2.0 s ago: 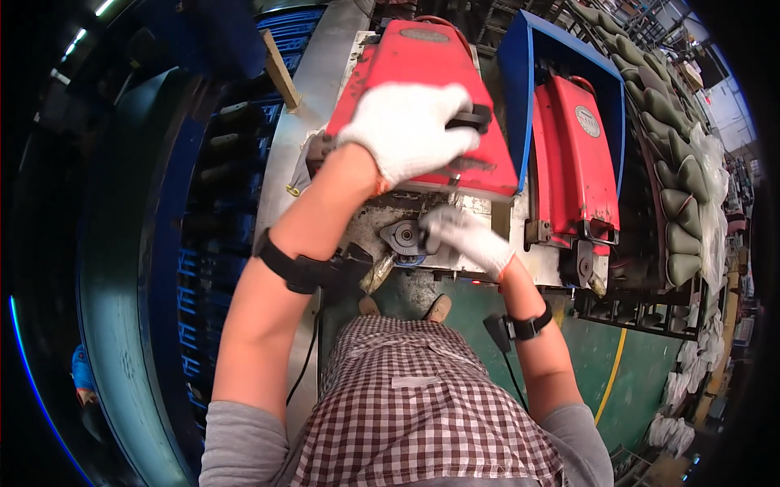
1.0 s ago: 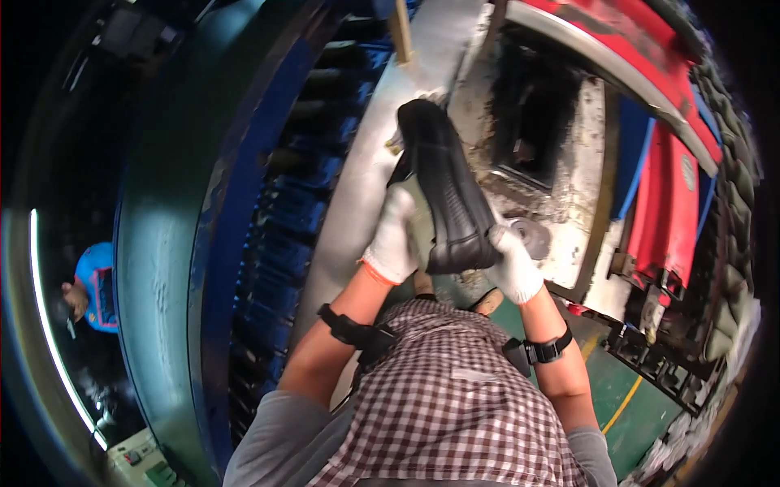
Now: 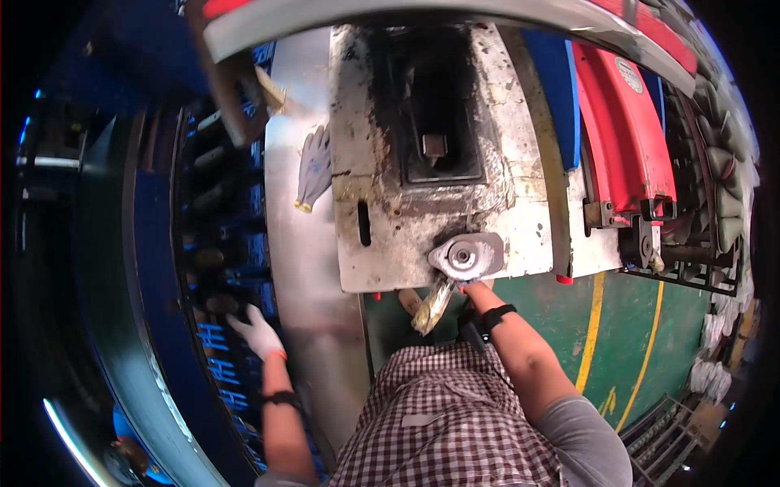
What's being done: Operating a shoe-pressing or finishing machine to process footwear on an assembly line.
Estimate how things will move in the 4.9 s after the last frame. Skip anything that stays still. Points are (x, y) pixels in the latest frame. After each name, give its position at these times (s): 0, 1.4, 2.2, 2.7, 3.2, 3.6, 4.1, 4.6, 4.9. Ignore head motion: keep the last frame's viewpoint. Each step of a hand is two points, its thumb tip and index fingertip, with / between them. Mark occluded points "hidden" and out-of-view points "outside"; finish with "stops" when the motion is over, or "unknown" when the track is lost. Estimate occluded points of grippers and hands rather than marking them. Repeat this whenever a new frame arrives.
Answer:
red press lid with black handle: (463, 12) (463, 12) (463, 12) (463, 12) (463, 12) (463, 12) outside (418, 77) (414, 91)
black shoe on a last: hidden hidden (235, 348) (251, 374) (383, 226) (415, 90) (419, 108) hidden hidden
left hand: (251, 307)/(230, 313) (349, 346)/(325, 311) (211, 362)/(223, 349) (248, 395)/(256, 379) (342, 333)/(304, 259) unknown
right hand: (447, 266)/(452, 256) (377, 293)/(376, 284) (433, 306)/(432, 298) (463, 361)/(448, 352) (409, 282)/(414, 193) (395, 131)/(414, 85) (472, 169)/(490, 139) (438, 318)/(422, 305) (429, 299)/(403, 296)

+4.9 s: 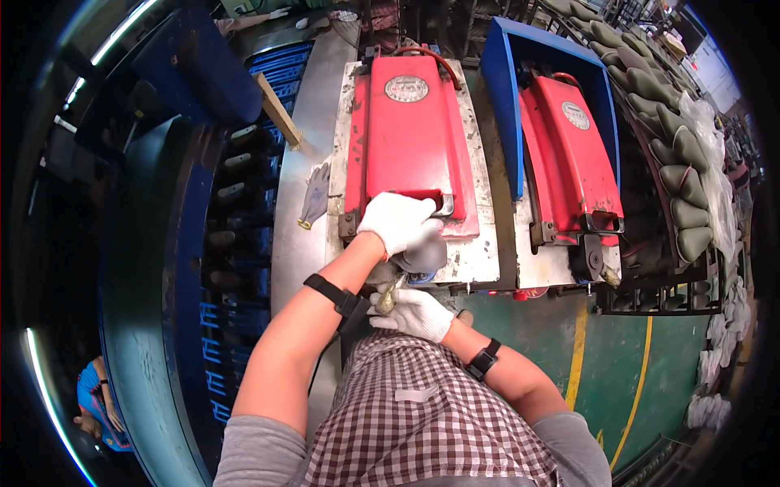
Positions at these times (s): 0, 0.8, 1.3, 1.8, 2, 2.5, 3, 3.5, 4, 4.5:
red press lid with black handle: (408, 140) (458, 169) stops
red press lid with black handle: (570, 152) (570, 152) (586, 154) (662, 110) (663, 90) (637, 92) hidden hidden hidden hidden
metal latch with brass lever: (420, 256) (468, 230) stops
black shoe on a last: hidden hidden hidden (578, 171) (587, 170) (517, 215) (288, 316) (255, 301) stops
left hand: (438, 224)/(419, 218) (507, 231)/(509, 216) (560, 246)/(577, 227) (646, 123)/(645, 97) (632, 112)/(618, 71) (515, 267)/(482, 222) (275, 320)/(277, 318) (238, 300)/(245, 308) (335, 333)/(297, 320) (334, 333)/(293, 313)
right hand: (398, 290)/(379, 288) (604, 264)/(605, 267) (585, 280)/(591, 271) (564, 188)/(580, 164) (599, 176)/(589, 175) (537, 251)/(512, 223) (470, 261)/(462, 241) (471, 262)/(463, 239) (467, 259)/(461, 238) (466, 255)/(460, 234)

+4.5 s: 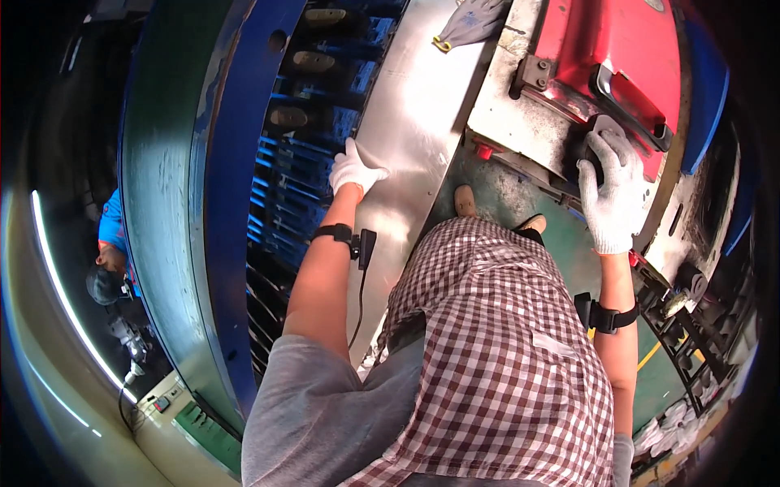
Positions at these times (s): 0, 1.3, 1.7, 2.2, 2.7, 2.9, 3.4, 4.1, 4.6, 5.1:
black shoe on a last: hidden hidden hidden hidden hidden hidden (273, 210) (299, 203) (297, 182) (296, 201)
left hand: (386, 175)/(346, 138) (384, 173)/(346, 145) (383, 174)/(346, 144) (379, 175)/(344, 144) (372, 172)/(343, 154) (333, 176)/(314, 176) (269, 200)/(279, 203) (292, 205)/(297, 203) (286, 170)/(291, 175) (282, 208)/(291, 196)

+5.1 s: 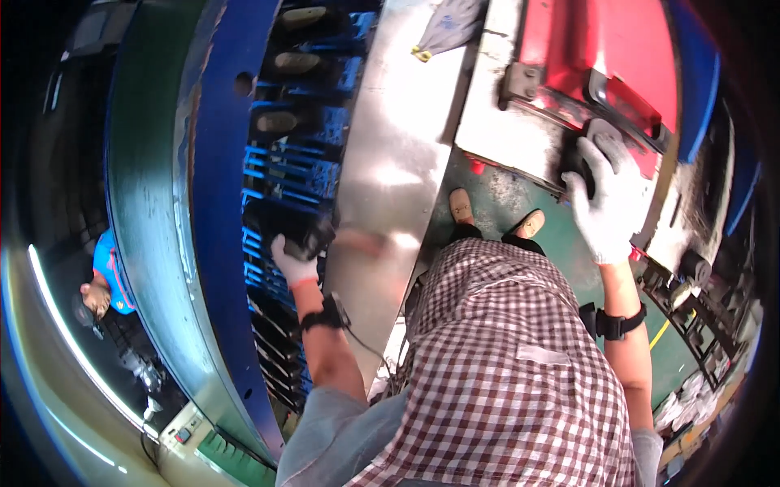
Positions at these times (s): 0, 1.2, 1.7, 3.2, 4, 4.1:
metal latch with brass lever: (696, 268) (696, 268) (696, 268) (685, 253) stops
black shoe on a last: (290, 226) (708, 123) (703, 126) hidden hidden hidden
right hand: (578, 174)/(586, 141) (695, 144)/(713, 136) (685, 141)/(704, 131) (676, 276)/(686, 276) (689, 244)/(688, 244) (689, 244)/(688, 244)

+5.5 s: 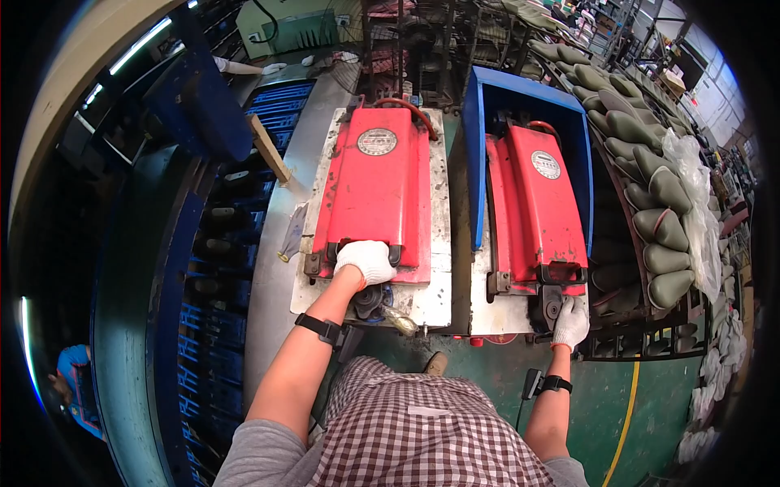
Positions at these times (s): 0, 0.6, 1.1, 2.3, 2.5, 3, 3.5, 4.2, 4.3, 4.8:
right hand: (570, 298)/(574, 298) (570, 298)/(573, 298) (570, 298)/(572, 299) (568, 298)/(569, 302) (567, 298)/(569, 302) (567, 298)/(568, 300) (567, 297)/(570, 300) (567, 297)/(569, 298) (567, 297)/(569, 299) (555, 295)/(558, 289)

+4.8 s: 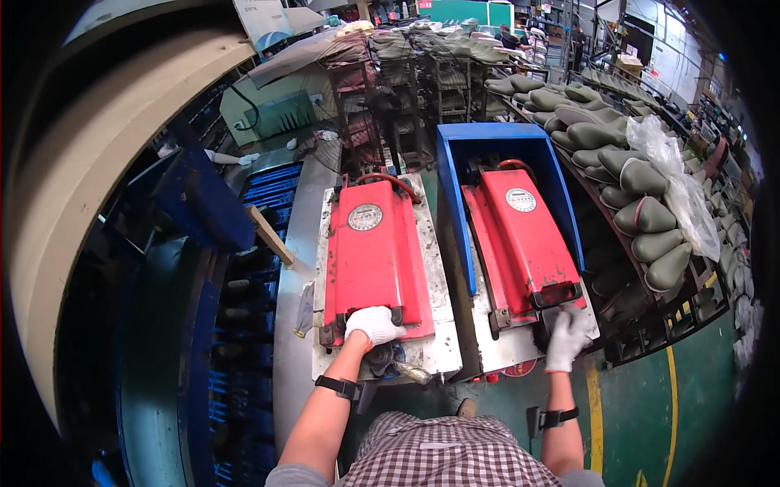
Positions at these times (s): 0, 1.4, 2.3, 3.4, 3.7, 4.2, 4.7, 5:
red press lid with black handle: (373, 256) (371, 209) (356, 221) (356, 221) (356, 221) (356, 221) (356, 221) (372, 201)
black shoe on a last: hidden (367, 276) (284, 375) (241, 374) (241, 374) (241, 374) hidden hidden
black shoe on a last: hidden hidden hidden (248, 427) (248, 429) (315, 334) (373, 257) (372, 266)
left hand: (406, 331)/(386, 325) (347, 235)/(331, 191) (277, 383)/(284, 375) (227, 422)/(237, 423) (235, 435)/(240, 428) (295, 364)/(295, 346) (263, 280)/(222, 236) (326, 185)/(328, 149)
right hand: (559, 316)/(561, 309) (363, 299)/(386, 266) (357, 373)/(349, 350) (386, 359)/(378, 348) (381, 360)/(374, 349) (325, 362)/(334, 326) (362, 287)/(370, 258) (368, 285)/(386, 257)

